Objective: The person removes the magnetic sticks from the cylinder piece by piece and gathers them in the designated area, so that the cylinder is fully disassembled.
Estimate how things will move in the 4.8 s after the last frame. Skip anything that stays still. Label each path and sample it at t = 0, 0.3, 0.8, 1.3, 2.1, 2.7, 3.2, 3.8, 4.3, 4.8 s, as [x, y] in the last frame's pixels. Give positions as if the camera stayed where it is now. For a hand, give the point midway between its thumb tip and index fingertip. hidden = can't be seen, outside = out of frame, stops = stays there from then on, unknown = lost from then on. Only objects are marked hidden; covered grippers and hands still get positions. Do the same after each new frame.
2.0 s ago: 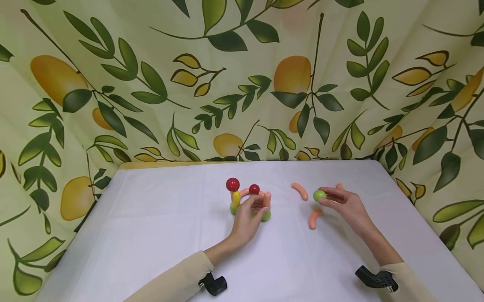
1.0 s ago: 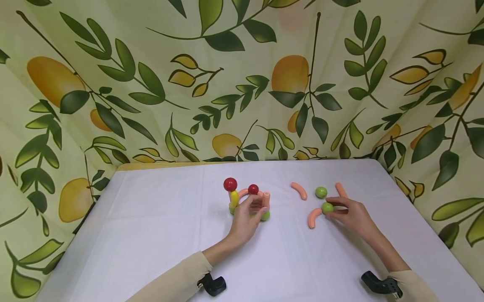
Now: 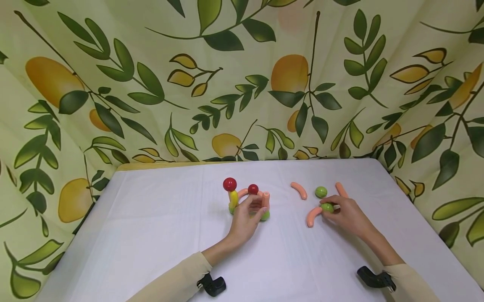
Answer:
green ball: [327, 207] [331, 208] [333, 205] [332, 203] [340, 209] [344, 219] stops
left hand: [269, 206] [269, 206] [269, 206] [269, 205] [269, 205] [268, 206] [269, 206] [264, 214] [261, 227] [269, 236]
right hand: [327, 210] [327, 210] [327, 208] [327, 203] [337, 208] [344, 218] [344, 220] [340, 211] [307, 203] [276, 201]

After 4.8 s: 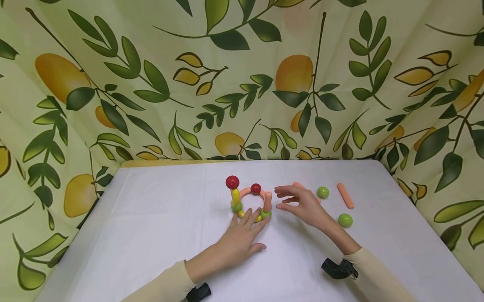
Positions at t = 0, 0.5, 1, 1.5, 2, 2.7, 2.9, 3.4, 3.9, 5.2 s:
straight pink stick: [268, 201] [267, 201] [266, 200] [267, 199] [272, 192] [305, 210] [315, 216] [321, 230] stops
right hand: [279, 200] [268, 203] [267, 205] [268, 204] [273, 195] [309, 210] [318, 219] [325, 231] [326, 227] [282, 197]

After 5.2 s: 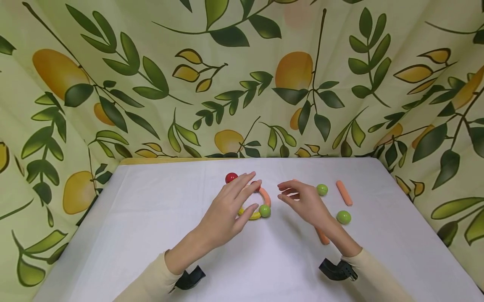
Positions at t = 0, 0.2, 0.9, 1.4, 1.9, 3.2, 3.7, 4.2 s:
curved yellow stick: [235, 193] [235, 193] [235, 193] [235, 193] [237, 196] [246, 215] stops
red ball: [231, 179] [231, 179] [232, 179] [232, 179] [233, 181] [243, 197] stops
left hand: [261, 196] [250, 181] [237, 175] [238, 178] [240, 180] [251, 200] stops
right hand: [281, 195] [268, 192] [239, 196] [242, 214] [243, 214] [256, 215] [255, 208] [247, 212]

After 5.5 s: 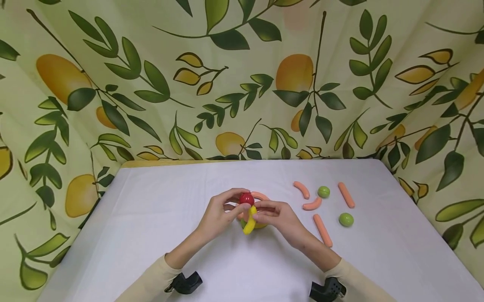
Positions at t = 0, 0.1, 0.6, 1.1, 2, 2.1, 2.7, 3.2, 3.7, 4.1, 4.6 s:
curved yellow stick: [251, 221] [252, 222] [256, 216] [277, 216] [368, 206] [372, 208] [372, 218] stops
right hand: [254, 212] [254, 212] [260, 208] [281, 208] [374, 200] [379, 203] [378, 211] [376, 209] [359, 197] [341, 197] [318, 194]

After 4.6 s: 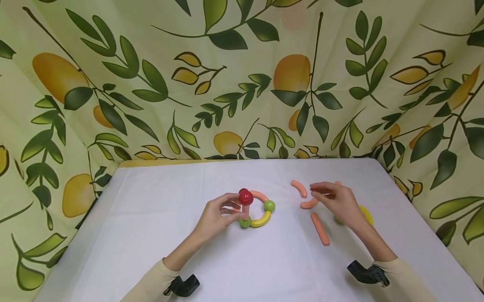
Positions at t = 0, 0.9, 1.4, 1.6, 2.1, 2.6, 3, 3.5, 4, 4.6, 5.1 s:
left hand: [246, 208] [249, 215] [249, 215] [249, 215] [249, 217] [250, 217] stops
right hand: [316, 193] [265, 195] [249, 199] [247, 200] [248, 203] [248, 203] [248, 203] [249, 198] [249, 198] [247, 200] [250, 194]

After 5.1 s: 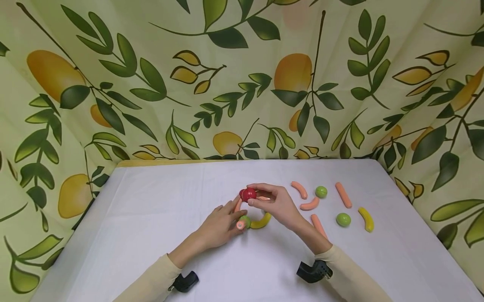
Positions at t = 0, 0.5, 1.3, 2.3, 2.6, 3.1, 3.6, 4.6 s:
red ball: [249, 195] [256, 195] [285, 195] [348, 213] [359, 225] [361, 233] [360, 233] hidden
right hand: [250, 196] [258, 195] [287, 194] [352, 213] [363, 225] [366, 237] [370, 236] [312, 203]

